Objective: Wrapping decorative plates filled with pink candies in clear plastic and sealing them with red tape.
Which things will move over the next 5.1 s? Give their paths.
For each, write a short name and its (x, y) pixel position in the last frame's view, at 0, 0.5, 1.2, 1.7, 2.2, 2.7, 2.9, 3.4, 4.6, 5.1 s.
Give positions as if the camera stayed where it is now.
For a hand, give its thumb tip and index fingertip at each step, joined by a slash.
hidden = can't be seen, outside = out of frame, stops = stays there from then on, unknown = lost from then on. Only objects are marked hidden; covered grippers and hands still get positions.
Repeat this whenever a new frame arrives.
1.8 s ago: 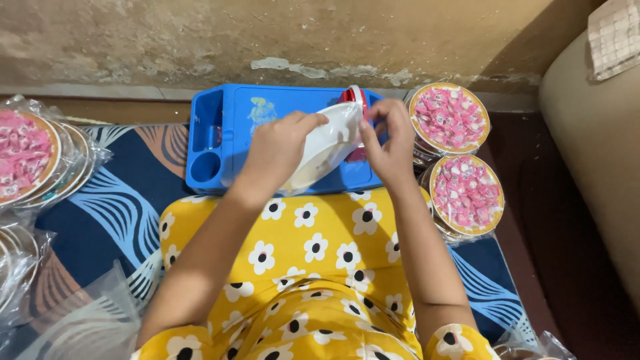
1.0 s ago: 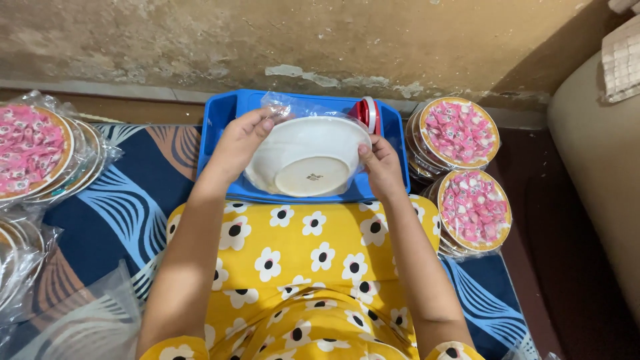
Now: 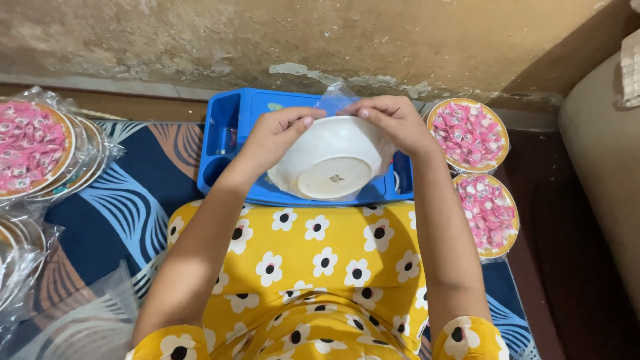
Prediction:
plastic-wrapped plate of pink candies: (331, 158) (330, 154) (330, 162) (338, 164) (329, 163) (334, 162) (337, 162) (341, 162) (351, 168) (351, 166)
left hand: (313, 117)/(323, 109) (321, 124)/(325, 100) (309, 127)/(326, 128) (299, 147)/(322, 145) (288, 150)/(311, 146) (297, 148)/(320, 146) (299, 150)/(323, 148) (302, 152)/(327, 150) (331, 171)/(353, 168) (327, 166)/(348, 163)
right hand: (358, 108)/(346, 106) (356, 112)/(345, 104) (365, 129)/(357, 131) (410, 122)/(403, 119) (387, 146)/(385, 156) (391, 172)/(388, 183) (389, 173)/(386, 182) (385, 174)/(388, 181) (358, 166)/(358, 181) (368, 170)/(379, 165)

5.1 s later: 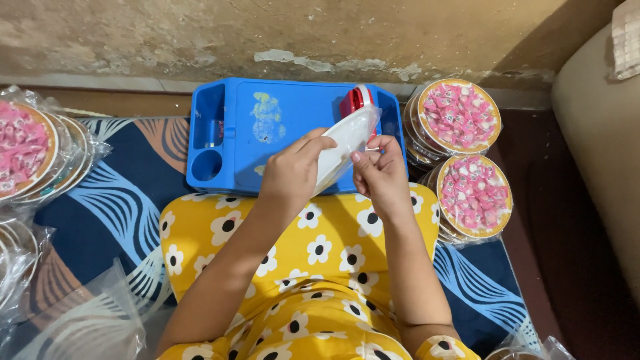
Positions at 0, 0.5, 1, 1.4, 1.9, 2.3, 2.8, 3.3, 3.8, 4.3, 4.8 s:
plastic-wrapped plate of pink candies: (338, 149) (336, 146) (334, 145) (328, 145) (320, 153) (305, 179) (298, 159) (303, 158) (293, 160) (322, 163) (474, 173)
left hand: (313, 150)/(334, 146) (309, 144)/(330, 141) (305, 141)/(329, 136) (296, 140)/(324, 131) (281, 145)/(305, 144) (277, 210)/(297, 219) (230, 172)/(227, 145) (245, 160)/(236, 142) (242, 155)/(233, 143) (268, 157)/(257, 133) (429, 150)/(425, 134)
right hand: (356, 153)/(367, 147) (347, 153)/(362, 155) (343, 147)/(357, 153) (342, 144)/(353, 151) (385, 143)/(370, 146) (360, 173)/(352, 150) (351, 189)/(371, 148) (360, 183)/(379, 148) (336, 159)/(358, 141) (377, 167)/(389, 154) (529, 193)/(536, 185)

